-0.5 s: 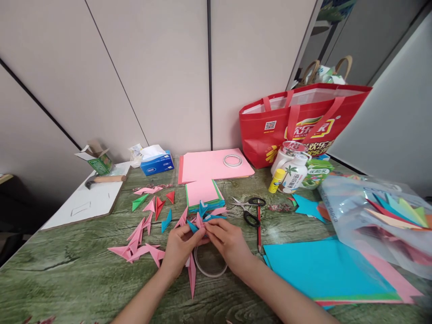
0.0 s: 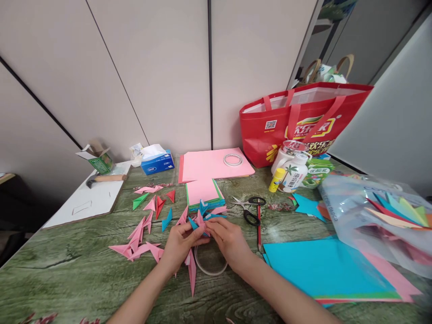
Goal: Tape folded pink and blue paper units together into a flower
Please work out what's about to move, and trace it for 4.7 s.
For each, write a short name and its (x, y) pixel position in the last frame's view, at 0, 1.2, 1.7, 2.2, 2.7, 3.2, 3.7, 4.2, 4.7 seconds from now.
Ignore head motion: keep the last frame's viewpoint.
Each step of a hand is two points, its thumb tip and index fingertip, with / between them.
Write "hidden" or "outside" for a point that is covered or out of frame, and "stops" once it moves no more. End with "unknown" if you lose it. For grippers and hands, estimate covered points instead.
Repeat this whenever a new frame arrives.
pink and blue paper flower assembly: (198, 224) (197, 224) (192, 220) (181, 214) (194, 223) (193, 224) (186, 217) (191, 219) (193, 220)
left hand: (206, 230)/(207, 233) (207, 230)/(205, 236) (200, 224)/(195, 231) (186, 216)/(184, 218) (200, 228)/(197, 225) (200, 228)/(196, 232) (191, 218)/(189, 219) (195, 221)/(193, 223) (198, 223)/(196, 226)
right hand: (209, 227)/(201, 227) (207, 230)/(206, 231) (216, 221)/(213, 224) (214, 226)/(219, 225) (203, 234)/(204, 216) (201, 240)/(204, 218) (224, 215)/(216, 211) (224, 211)/(223, 206) (213, 218)/(214, 213)

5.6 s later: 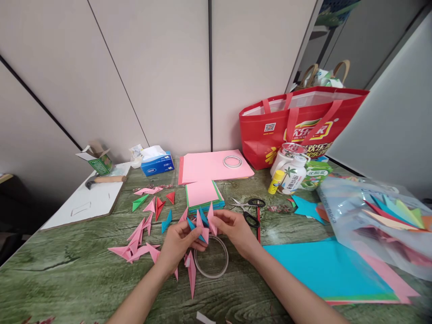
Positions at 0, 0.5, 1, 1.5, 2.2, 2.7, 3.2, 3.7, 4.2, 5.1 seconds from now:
pink and blue paper flower assembly: (198, 226) (197, 226) (196, 226) (197, 226) (197, 227) (198, 227) (198, 227) (198, 229) (200, 229) (199, 236)
folded pink paper unit: (212, 220) (207, 220) (204, 224) (203, 224) (203, 225) (203, 224) (202, 225) (203, 226) (205, 226) hidden
left hand: (204, 228)/(198, 236) (203, 227)/(197, 234) (203, 227)/(195, 235) (202, 226)/(198, 233) (203, 227)/(196, 236) (202, 227)/(196, 235) (202, 227)/(196, 236) (204, 228)/(198, 236) (206, 230)/(200, 237) (206, 237)/(205, 233)
right hand: (211, 219)/(208, 218) (211, 219)/(209, 226) (207, 228)/(206, 223) (206, 230)/(205, 226) (205, 234)/(206, 229) (205, 233)/(207, 230) (203, 236)/(206, 233) (203, 242)/(208, 233) (202, 241)/(204, 225) (207, 236)/(201, 238)

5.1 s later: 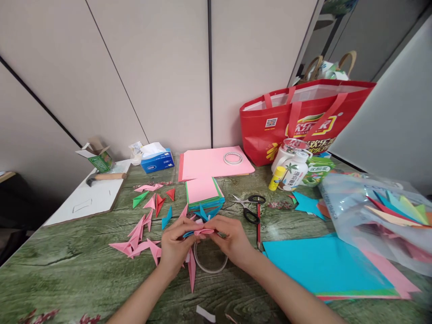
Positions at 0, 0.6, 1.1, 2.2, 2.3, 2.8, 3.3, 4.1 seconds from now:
pink and blue paper flower assembly: (198, 232) (202, 246) (193, 233) (196, 222) (196, 222) stops
left hand: (205, 234)/(204, 229) (195, 249)/(208, 246) (202, 232)/(202, 234) (205, 228)/(200, 234) (206, 229)/(201, 235) (204, 227)/(200, 233) stops
right hand: (206, 232)/(200, 234) (215, 236)/(201, 231) (206, 235)/(204, 236) (208, 225)/(206, 224) (208, 225)/(206, 225) (209, 228)/(202, 224) stops

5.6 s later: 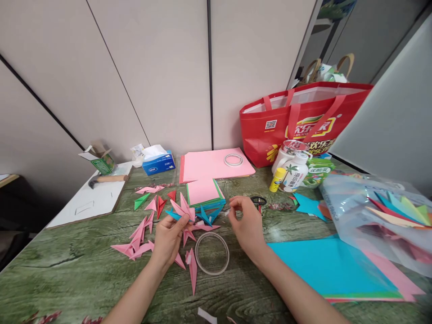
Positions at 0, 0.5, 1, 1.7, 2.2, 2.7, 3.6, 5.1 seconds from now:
pink and blue paper flower assembly: (182, 212) (186, 215) (174, 209) (204, 240) (184, 216) (186, 217) (191, 219) (196, 220)
folded pink paper unit: (209, 228) (207, 228) (203, 218) (224, 215) (220, 213) (217, 214) (212, 213) (205, 218)
left hand: (190, 217)/(187, 219) (194, 220)/(190, 223) (181, 212)/(178, 214) (196, 244)/(207, 234) (193, 221)/(190, 226) (195, 221)/(192, 223) (199, 222)/(196, 226) (203, 225)/(202, 226)
right hand: (234, 209)/(230, 207) (217, 229)/(215, 229) (216, 216)/(213, 221) (230, 200)/(229, 207) (220, 211)/(220, 206) (217, 213)/(214, 213) (213, 217)/(212, 212) (206, 226)/(202, 220)

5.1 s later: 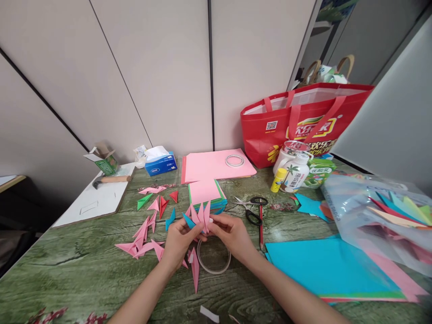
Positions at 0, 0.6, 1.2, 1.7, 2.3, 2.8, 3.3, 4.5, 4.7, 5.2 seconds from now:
pink and blue paper flower assembly: (198, 220) (198, 220) (198, 220) (199, 220) (199, 220) (200, 222) (199, 222) (201, 225) (201, 225) (204, 230)
folded pink paper unit: (207, 217) (207, 217) (206, 217) (206, 218) (207, 218) (208, 218) (207, 219) (211, 221) (211, 221) (216, 228)
left hand: (205, 224)/(204, 225) (205, 225)/(204, 227) (204, 224)/(202, 228) (204, 226)/(202, 228) (203, 225)/(201, 229) (207, 226)/(202, 230) (207, 228)/(205, 234) (208, 229)/(204, 238) (207, 230)/(203, 238) (213, 235)/(207, 243)
right hand: (208, 225)/(204, 219) (208, 227)/(210, 220) (211, 226)/(205, 219) (211, 228)/(204, 221) (209, 229)/(206, 223) (205, 233)/(209, 224) (204, 234)/(208, 227) (210, 223)/(214, 229) (209, 224)/(214, 230) (208, 232)/(214, 237)

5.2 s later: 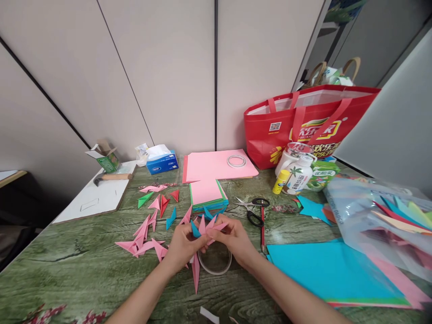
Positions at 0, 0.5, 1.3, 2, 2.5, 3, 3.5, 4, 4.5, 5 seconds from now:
pink and blue paper flower assembly: (206, 229) (207, 227) (198, 219) (201, 220) stops
left hand: (215, 236)/(208, 244) (216, 237)/(215, 244) (207, 226)/(210, 227) (211, 230)/(213, 235) (214, 231)/(212, 240) (212, 229)/(214, 233) (209, 227)/(211, 230) (209, 227)/(211, 231) (213, 230)/(211, 233) (213, 230)/(214, 234)
right hand: (210, 232)/(216, 237) (209, 230)/(212, 231) (217, 221)/(215, 222) (213, 227)/(213, 225) (214, 227)/(214, 228) (215, 225)/(211, 228) (213, 227)/(208, 224) (213, 227)/(209, 225) (214, 228)/(212, 228) (216, 227)/(211, 228)

